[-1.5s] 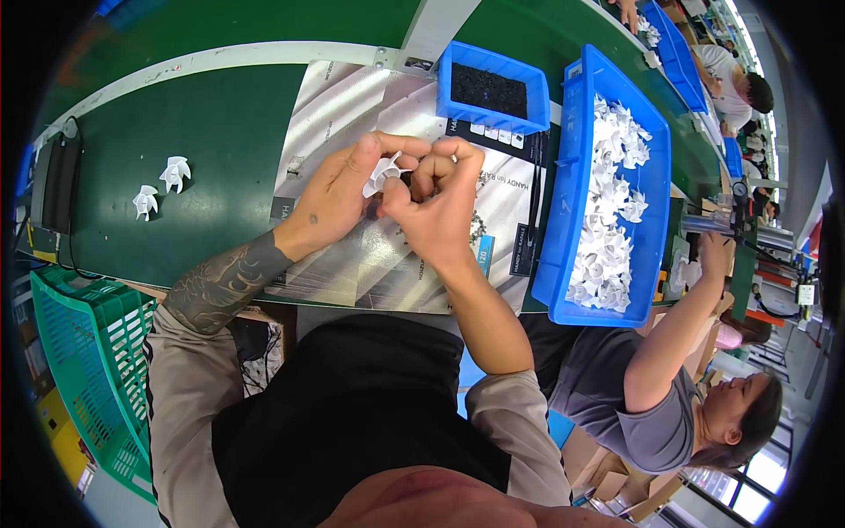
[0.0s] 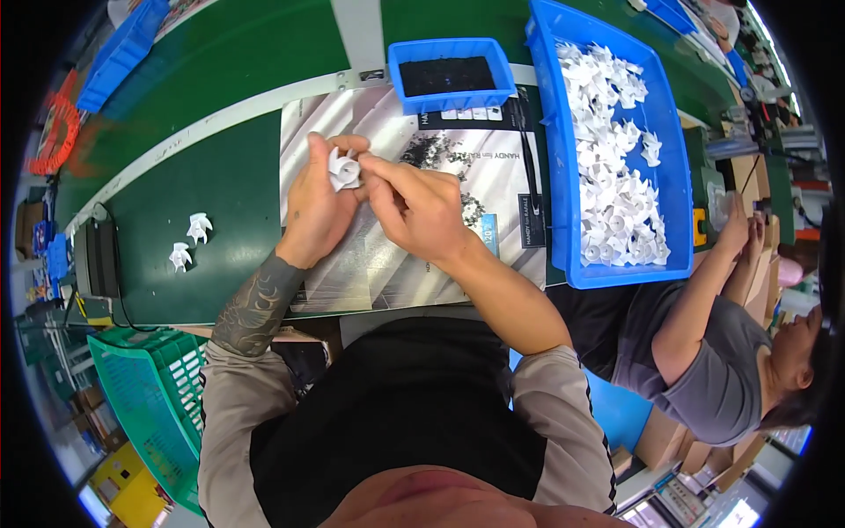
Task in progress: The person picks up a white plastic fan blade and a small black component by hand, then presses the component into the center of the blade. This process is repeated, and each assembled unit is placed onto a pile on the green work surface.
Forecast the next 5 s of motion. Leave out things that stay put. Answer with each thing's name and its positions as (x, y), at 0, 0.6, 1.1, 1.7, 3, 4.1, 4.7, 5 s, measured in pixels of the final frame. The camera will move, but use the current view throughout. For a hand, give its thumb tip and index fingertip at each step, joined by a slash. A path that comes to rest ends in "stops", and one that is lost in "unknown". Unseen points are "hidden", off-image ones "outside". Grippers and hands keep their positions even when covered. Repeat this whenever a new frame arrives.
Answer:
white plastic fan blade: (199, 228) (199, 228) (204, 216) (295, 131) (361, 166) (355, 167) (331, 137) (651, 169)
left hand: (313, 138)/(363, 144) (565, 222)/(565, 187) (210, 217)/(192, 218) (301, 112)/(302, 98) (364, 189)/(374, 141) (361, 185)/(363, 138) (371, 148)/(368, 97) (625, 180)/(643, 140)
right hand: (373, 176)/(367, 161) (434, 134)/(430, 122) (403, 151)/(400, 142) (370, 150)/(373, 148) (379, 174)/(382, 164) (368, 168)/(371, 161) (390, 135)/(382, 115) (428, 129)/(425, 123)

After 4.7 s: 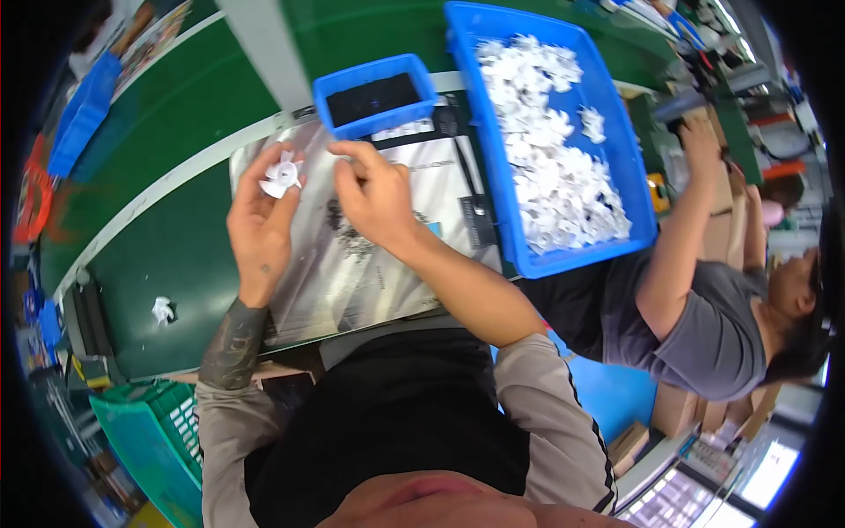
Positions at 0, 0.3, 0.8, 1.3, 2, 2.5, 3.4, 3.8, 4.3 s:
white plastic fan blade: (280, 176) (590, 155) hidden hidden hidden hidden hidden hidden hidden
white plastic fan blade: (162, 310) (162, 310) (164, 308) (202, 214) (239, 171) (297, 177) (298, 182) (301, 189) (295, 184)
left hand: (319, 181)/(311, 133) (564, 171)/(578, 128) (151, 308)/(136, 308) (210, 207)/(203, 183) (225, 168)/(242, 150) (288, 183)/(307, 155) (296, 193)/(311, 163) (292, 193)/(316, 168) (285, 186)/(306, 161)
right hand: (337, 165)/(328, 147) (374, 154)/(371, 148) (343, 156)/(347, 153) (330, 194)/(331, 187) (314, 203)/(315, 197) (320, 195)/(318, 185) (320, 191)/(322, 181) (315, 196)/(326, 164) (323, 192)/(324, 178)

